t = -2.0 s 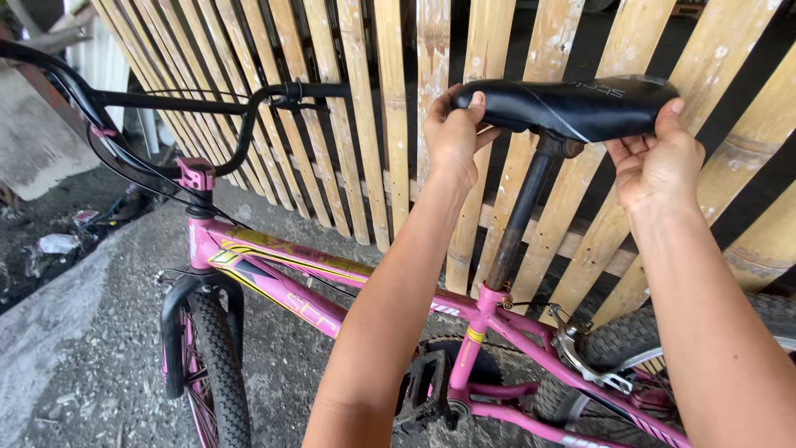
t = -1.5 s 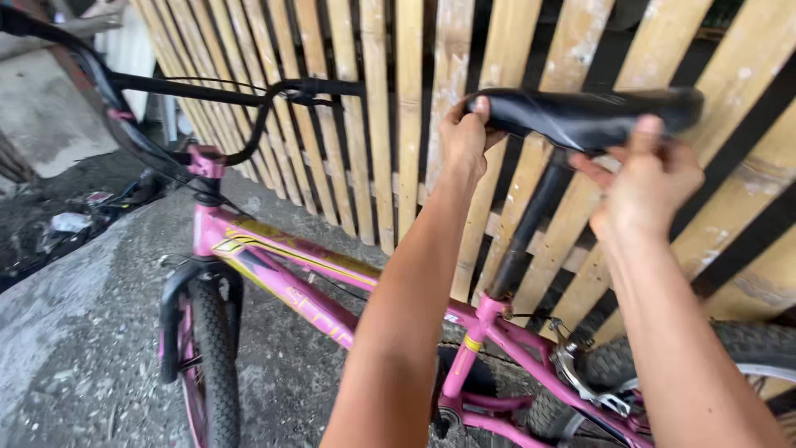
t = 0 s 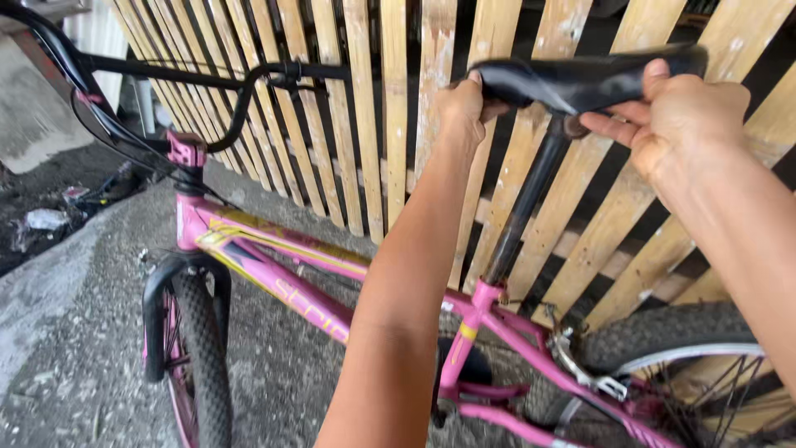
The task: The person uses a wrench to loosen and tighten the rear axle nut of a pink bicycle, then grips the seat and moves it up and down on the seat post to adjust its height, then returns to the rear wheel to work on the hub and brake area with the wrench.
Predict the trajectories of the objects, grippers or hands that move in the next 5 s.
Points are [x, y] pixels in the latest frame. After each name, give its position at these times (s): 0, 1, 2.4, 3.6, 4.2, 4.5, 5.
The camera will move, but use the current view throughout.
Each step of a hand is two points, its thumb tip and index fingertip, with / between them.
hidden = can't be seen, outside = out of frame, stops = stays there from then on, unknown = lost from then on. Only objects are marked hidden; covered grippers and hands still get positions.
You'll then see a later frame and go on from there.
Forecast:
black bicycle seat with post: [582, 83] [596, 82] [584, 84] [582, 82] [587, 81] [567, 77] [582, 76]
left hand: [481, 65]/[486, 76] [500, 56]/[474, 52] [491, 66]/[462, 58] [509, 42]/[464, 57] [513, 52]/[470, 53] [492, 44]/[470, 52] [504, 43]/[459, 45]
right hand: [664, 63]/[654, 74] [688, 70]/[678, 76] [717, 38]/[686, 52] [677, 36]/[656, 54] [702, 41]/[686, 51] [664, 49]/[656, 61] [720, 42]/[688, 70]

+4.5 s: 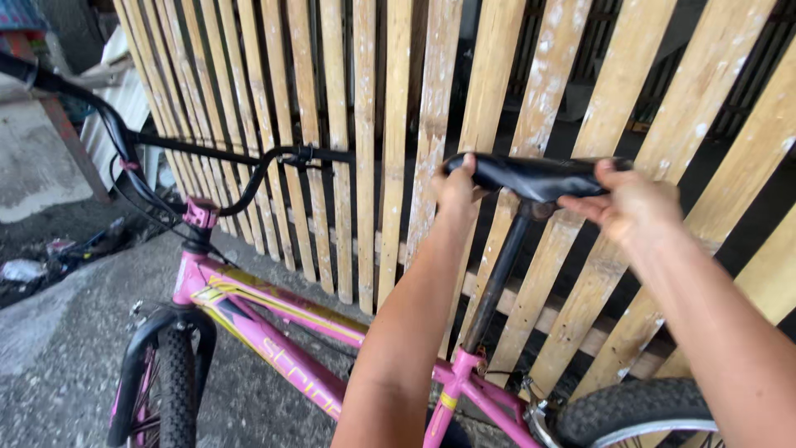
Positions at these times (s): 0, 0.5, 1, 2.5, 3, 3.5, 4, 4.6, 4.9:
black bicycle seat with post: [535, 178] [546, 178] [544, 177] [546, 175] [546, 179] [551, 180] [553, 181] [552, 185] [546, 181]
left hand: [473, 149]/[456, 152] [483, 150]/[447, 147] [476, 157]/[447, 148] [489, 142]/[475, 141] [484, 142]/[473, 140] [486, 148]/[472, 143] [483, 149]/[472, 144] [486, 152]/[477, 145] [475, 146]/[473, 138]
right hand: [607, 164]/[603, 172] [647, 164]/[629, 180] [608, 157]/[610, 170] [619, 149]/[612, 162] [619, 156]/[616, 160] [628, 154]/[620, 161] [629, 152]/[622, 168] [634, 155]/[629, 163] [620, 150]/[635, 163]

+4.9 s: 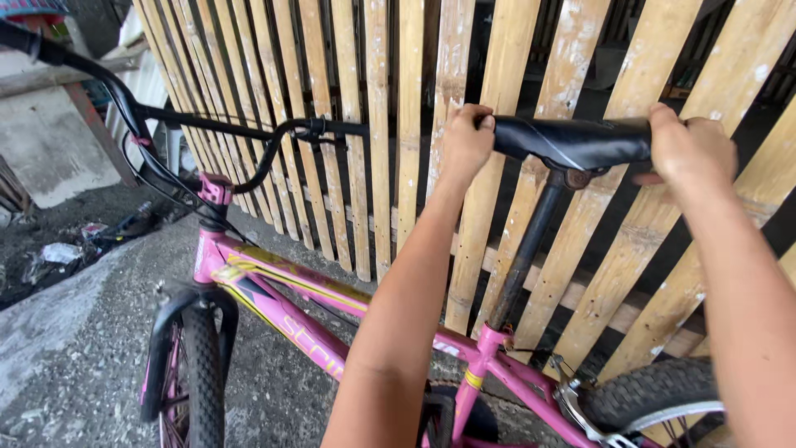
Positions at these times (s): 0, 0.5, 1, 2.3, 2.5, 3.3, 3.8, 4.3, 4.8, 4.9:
black bicycle seat with post: [575, 143] [583, 145] [594, 146] [584, 151] [591, 153] [583, 171] [584, 184] [557, 211] [561, 208] [554, 215]
pink bicycle: [480, 363] [480, 363] [480, 363] [481, 373] [477, 362] [475, 363] [476, 367] [476, 347] stops
left hand: [495, 108]/[492, 100] [562, 116]/[550, 116] [579, 148]/[550, 122] [527, 185]/[538, 137] [508, 167]/[510, 128] [492, 166]/[508, 140] [519, 173]/[521, 144] [493, 203]/[497, 185] [505, 194]/[504, 181] [495, 203]/[501, 184]
right hand: [662, 103]/[679, 119] [641, 114]/[640, 126] [651, 123]/[688, 107] [673, 121]/[674, 114] [668, 127]/[669, 118] [659, 160]/[663, 148] [669, 182]/[668, 174] [617, 201]/[619, 193] [617, 195]/[619, 187] [610, 215]/[611, 208]

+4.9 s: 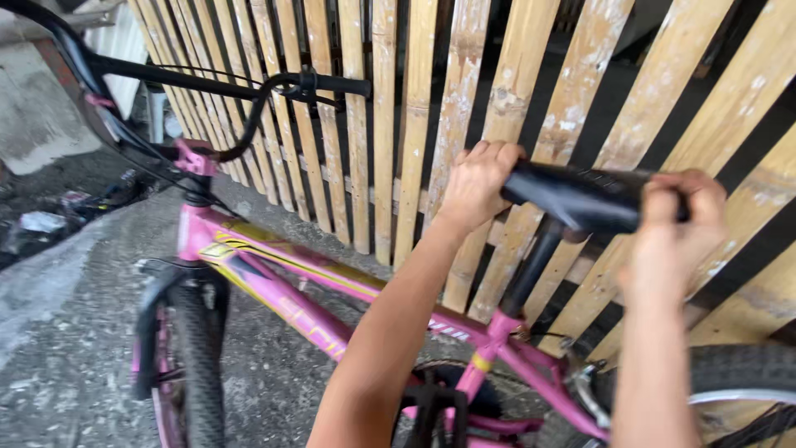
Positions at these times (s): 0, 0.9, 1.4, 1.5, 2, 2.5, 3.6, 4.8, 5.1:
black bicycle seat with post: [582, 199] [570, 209] [566, 209] [563, 209] [561, 209] [573, 216] [555, 209] stops
left hand: [515, 183]/[524, 161] [490, 210]/[506, 178] [486, 204]/[501, 179] [487, 206]/[505, 175] [488, 221]/[502, 176] [490, 221]/[502, 180] [519, 313]/[515, 287] [504, 336]/[515, 327] [500, 319]/[479, 297]
right hand: [650, 201]/[653, 194] [647, 203]/[651, 195] [634, 193]/[628, 187] [623, 193]/[625, 191] [629, 198]/[648, 193] [648, 251]/[638, 245] [512, 315]/[497, 290] [489, 306]/[490, 309] [499, 302]/[489, 287]

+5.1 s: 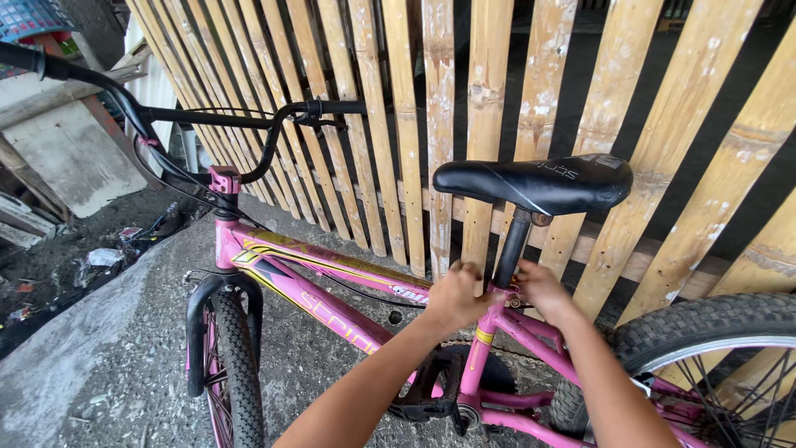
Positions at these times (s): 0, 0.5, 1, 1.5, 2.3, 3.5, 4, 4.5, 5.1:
left hand: [506, 298]/[486, 280] [518, 319]/[501, 254] [516, 307]/[525, 305] [520, 306]/[524, 303] [522, 259]/[499, 244] [520, 207]/[524, 161] [528, 248]/[547, 191] [516, 304]/[515, 292] [515, 313]/[515, 297]
right hand: [509, 284]/[498, 270] [506, 269]/[505, 268] [508, 270]/[506, 275] [513, 261]/[507, 244] [518, 243]/[506, 251] [519, 222]/[502, 248] [522, 270]/[518, 258] [534, 279]/[535, 278] [542, 276]/[541, 273]

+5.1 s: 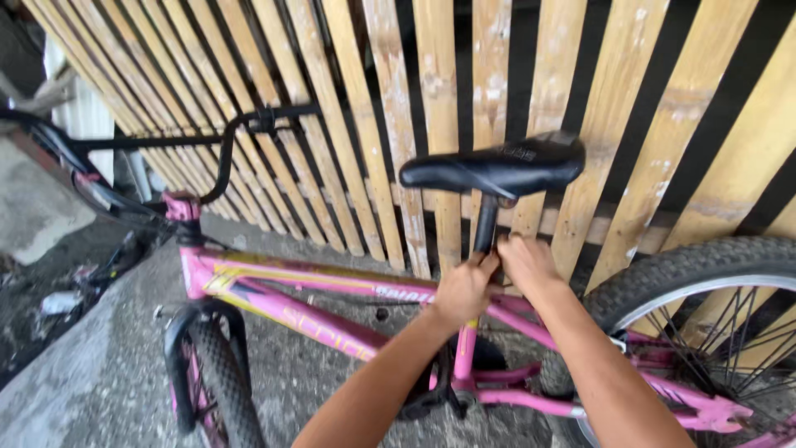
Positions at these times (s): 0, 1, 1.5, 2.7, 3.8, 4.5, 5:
rusty metal kickstand: hidden hidden outside outside outside outside [682, 438]
gold seat clamp lever: [504, 241] [500, 268] stops
left hand: [490, 286]/[488, 272] [469, 277]/[472, 278] [496, 315]/[495, 283] outside outside outside/[654, 434] outside/[665, 421]
right hand: [511, 248]/[510, 245] [512, 302]/[495, 257] [657, 401]/[652, 365] outside [711, 446]/[715, 439] [716, 441]/[718, 431] [711, 429]/[704, 427]

